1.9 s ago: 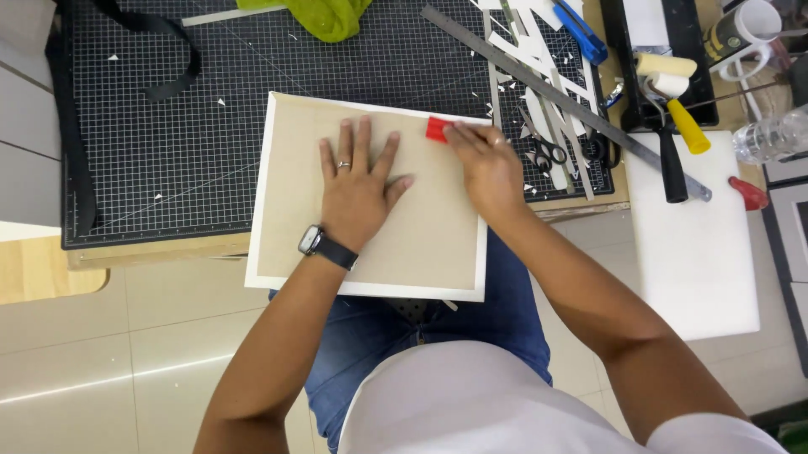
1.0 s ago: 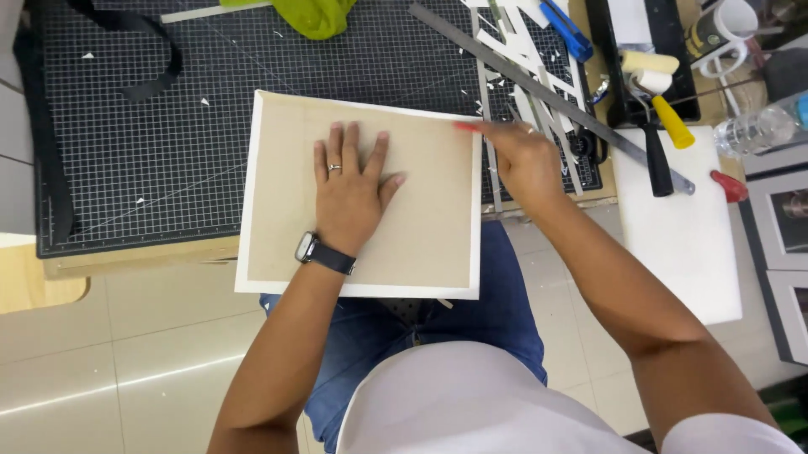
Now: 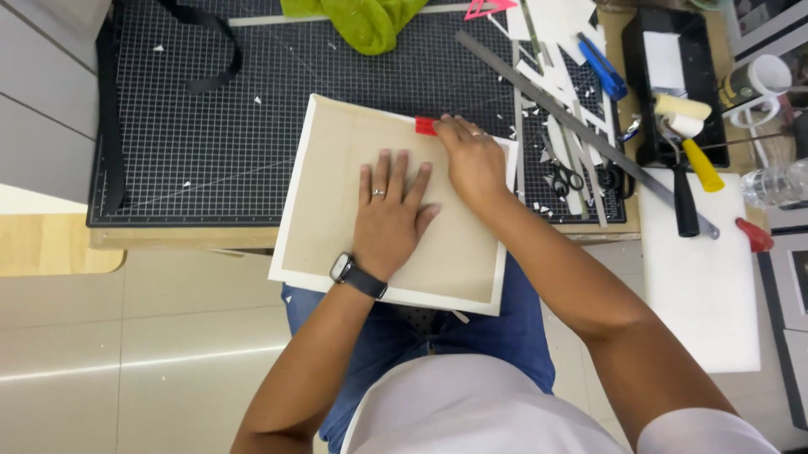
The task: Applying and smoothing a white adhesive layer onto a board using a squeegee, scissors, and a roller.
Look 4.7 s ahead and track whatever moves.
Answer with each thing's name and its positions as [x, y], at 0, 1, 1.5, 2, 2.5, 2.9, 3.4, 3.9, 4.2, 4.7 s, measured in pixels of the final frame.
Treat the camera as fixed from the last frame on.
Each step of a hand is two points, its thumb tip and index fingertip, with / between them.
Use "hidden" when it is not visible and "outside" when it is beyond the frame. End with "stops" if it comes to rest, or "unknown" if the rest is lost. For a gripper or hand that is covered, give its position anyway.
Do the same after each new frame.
red plastic squeegee: [428, 126] [395, 112] [377, 128] [353, 103] [337, 121] [326, 97] [316, 102] [347, 95] [491, 126] [497, 177]
tan board with white border: [398, 206] [397, 211] [398, 211] [396, 209] [398, 213] [392, 209] [396, 212] [387, 212] [388, 206] [367, 166]
left hand: [439, 210]/[428, 167] [438, 210]/[427, 170] [438, 211]/[427, 173] [439, 211]/[427, 174] [439, 212]/[428, 180] [437, 214]/[426, 182] [438, 213]/[428, 182] [431, 232]/[425, 188] [355, 298]/[363, 223] [293, 172]/[303, 129]
right hand: [451, 138]/[437, 127] [417, 124]/[403, 110] [401, 136]/[383, 126] [377, 112]/[362, 101] [362, 128]/[345, 119] [355, 110]/[341, 100] [343, 118]/[327, 110] [377, 106]/[363, 92] [479, 106]/[482, 105] [494, 188]/[487, 156]

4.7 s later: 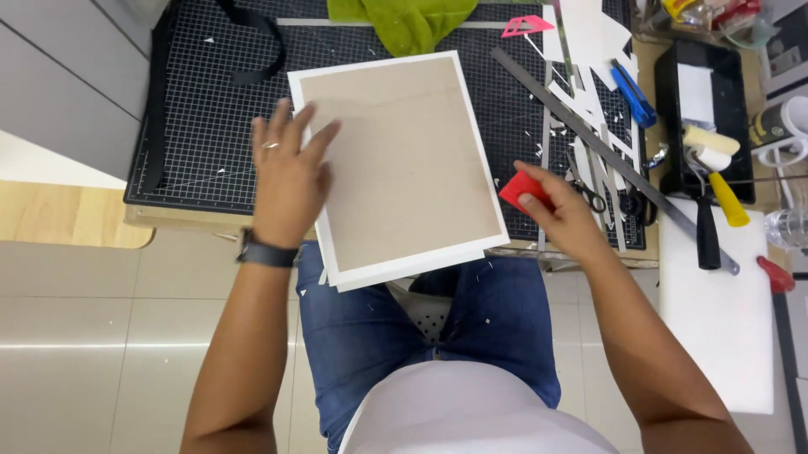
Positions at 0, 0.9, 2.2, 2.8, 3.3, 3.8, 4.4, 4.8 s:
red plastic squeegee: [523, 190] [457, 37] [457, 45] [462, 65] [491, 154] [508, 226] [524, 224] [534, 222]
left hand: [325, 169]/[339, 129] [422, 74]/[407, 47] stops
right hand: [519, 201]/[514, 169] [480, 45]/[456, 17] [477, 54]/[457, 34] [478, 69]/[462, 54] [510, 156]/[488, 146] [535, 229]/[506, 218] [533, 232]/[521, 213] [528, 231]/[533, 218]

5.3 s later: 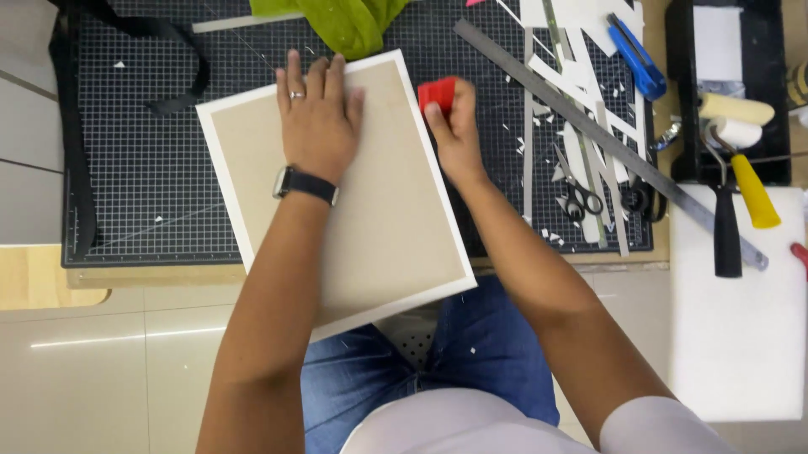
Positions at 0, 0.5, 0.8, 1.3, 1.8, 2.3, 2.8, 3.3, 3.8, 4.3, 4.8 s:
red plastic squeegee: [437, 96] [418, 31] [395, 46] [405, 50] [450, 223] [502, 254] [432, 90] [421, 55] [492, 268] [510, 246] [489, 245]
right hand: [431, 106]/[438, 95] [422, 40]/[418, 18] [437, 51]/[400, 31] [432, 52]/[407, 40] [482, 222]/[456, 220] [500, 262]/[500, 249] [429, 93]/[431, 80] [420, 60]/[420, 37] [489, 275]/[486, 264] [500, 243]/[510, 225] [477, 240]/[489, 225]

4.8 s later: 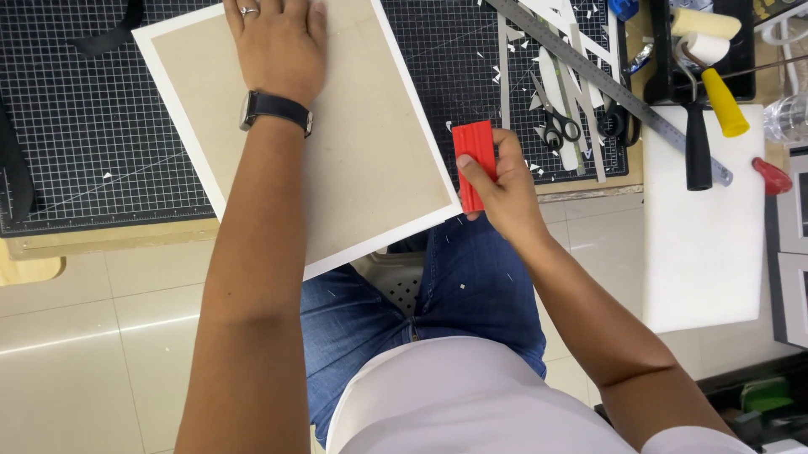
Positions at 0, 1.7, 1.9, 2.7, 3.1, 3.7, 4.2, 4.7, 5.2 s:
red plastic squeegee: [475, 164] [451, 116] [440, 88] outside outside [460, 154] outside outside [499, 190]
right hand: [463, 159]/[473, 144] [441, 115]/[453, 100] [429, 84]/[442, 70] outside outside [460, 160]/[446, 155] outside outside [489, 201]/[489, 182]

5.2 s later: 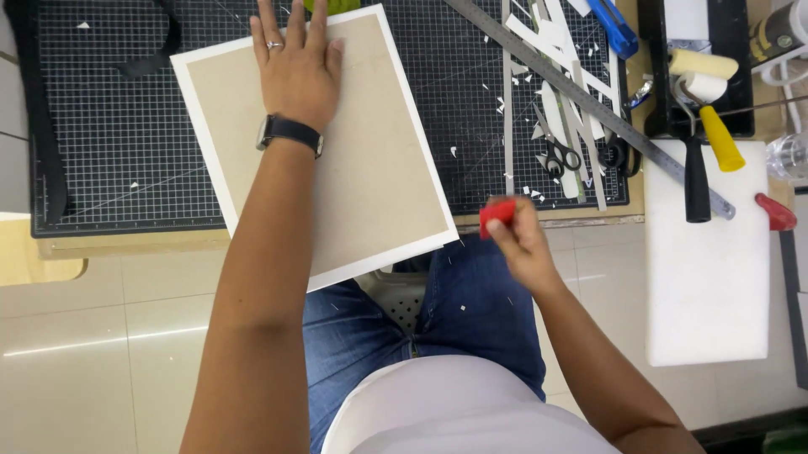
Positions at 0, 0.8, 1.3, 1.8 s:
red plastic squeegee: [497, 216] [375, 1] [455, 5] [439, 204]
tan board with white border: [318, 149] [320, 154] [320, 157] [311, 167]
left hand: [337, 39]/outside [333, 41]/[317, 3] [317, 44]/outside [216, 109]/[137, 74]
right hand: [487, 226]/[488, 207] outside [463, 18]/outside [409, 187]/[413, 188]

